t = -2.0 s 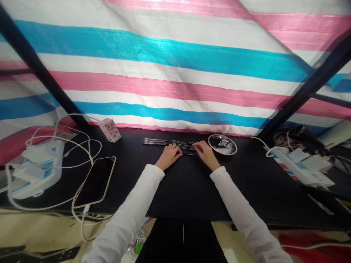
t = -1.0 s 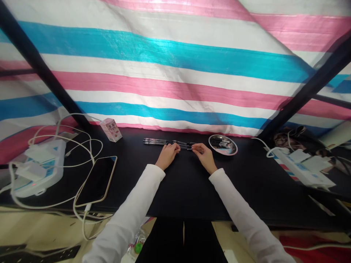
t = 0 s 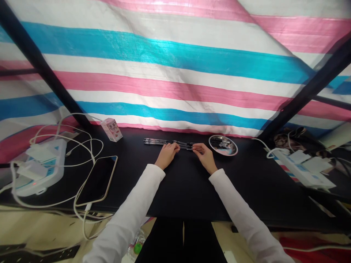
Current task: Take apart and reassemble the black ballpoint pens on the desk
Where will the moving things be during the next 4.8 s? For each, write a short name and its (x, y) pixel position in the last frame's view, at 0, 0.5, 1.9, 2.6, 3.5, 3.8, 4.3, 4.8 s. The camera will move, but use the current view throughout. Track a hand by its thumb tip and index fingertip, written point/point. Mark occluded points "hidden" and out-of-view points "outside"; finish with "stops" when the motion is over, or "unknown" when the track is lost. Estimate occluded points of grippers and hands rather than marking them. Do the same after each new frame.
right hand: (194, 150)/(194, 146) (191, 153)/(190, 150) (201, 148)/(197, 147) (195, 151)/(191, 151) (191, 156)/(191, 152) (194, 153)/(192, 151) (195, 151)/(193, 148) (191, 154)/(188, 152)

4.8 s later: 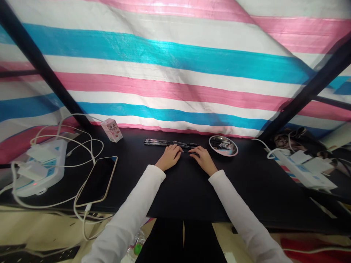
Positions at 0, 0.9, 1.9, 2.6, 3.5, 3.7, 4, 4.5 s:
right hand: (191, 154)/(188, 152) (191, 153)/(188, 150) (189, 156)/(190, 153) (190, 156)/(190, 156) (190, 155)/(191, 158) (190, 157)/(190, 154) (190, 157)/(190, 157) (190, 156)/(190, 161)

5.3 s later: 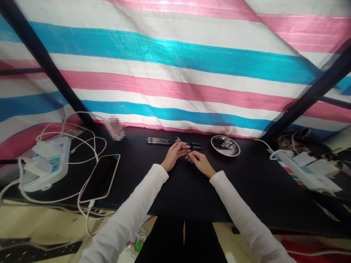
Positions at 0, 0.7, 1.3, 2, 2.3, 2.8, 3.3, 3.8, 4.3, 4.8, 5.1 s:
black ballpoint pen: (183, 148) (176, 157) (177, 161) (176, 159) (174, 157) (161, 148) (159, 147) stops
left hand: (181, 142)/(185, 144) (173, 141)/(170, 154) (173, 145)/(170, 154) (171, 144)/(170, 151) (169, 141)/(170, 148) (155, 142)/(151, 140) (158, 147)/(158, 140) (162, 146)/(163, 144) (170, 146)/(174, 144) (178, 151)/(183, 148) (182, 152)/(184, 150)
right hand: (190, 153)/(187, 159) (191, 152)/(186, 160) (191, 153)/(187, 160) (191, 153)/(186, 161) (191, 153)/(186, 161) (190, 154)/(187, 161) (190, 154)/(186, 161) (191, 153)/(188, 160) (228, 147)/(224, 147) (223, 150)/(223, 150) (223, 150)/(224, 151)

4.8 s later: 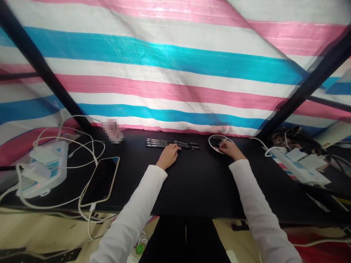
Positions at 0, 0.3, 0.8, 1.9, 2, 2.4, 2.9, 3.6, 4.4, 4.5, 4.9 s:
black ballpoint pen: (187, 148) (186, 150) (183, 148) (183, 147) (183, 148) (184, 150) (183, 147) (181, 147) (183, 150) (184, 149) (180, 145)
right hand: (220, 149)/(220, 149) (220, 150)/(221, 150) (199, 147)/(200, 146) (194, 150)/(193, 149) (194, 150)/(192, 150) (192, 153)/(189, 152) (201, 146)/(197, 145) (203, 147)/(199, 146) (195, 150)/(191, 149) (195, 150)/(190, 149) (199, 146)/(195, 141)

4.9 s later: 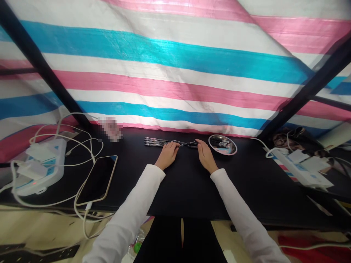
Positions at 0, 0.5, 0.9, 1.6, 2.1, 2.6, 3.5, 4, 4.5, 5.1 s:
right hand: (199, 146)/(195, 140) (194, 153)/(193, 150) (196, 148)/(194, 146) (195, 149)/(194, 147) unknown

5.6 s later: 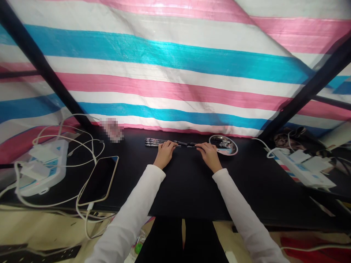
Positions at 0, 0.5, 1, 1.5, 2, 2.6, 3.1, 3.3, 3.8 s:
black ballpoint pen: (178, 145) (178, 146) (180, 148) (184, 150) stops
left hand: (174, 147)/(178, 146) (174, 147)/(178, 146) (177, 149)/(181, 148) (181, 152)/(185, 150) stops
right hand: (198, 148)/(195, 146) (197, 149)/(194, 147) (194, 151)/(192, 148) (192, 152)/(190, 150) (191, 151)/(190, 149) (191, 152)/(192, 154) stops

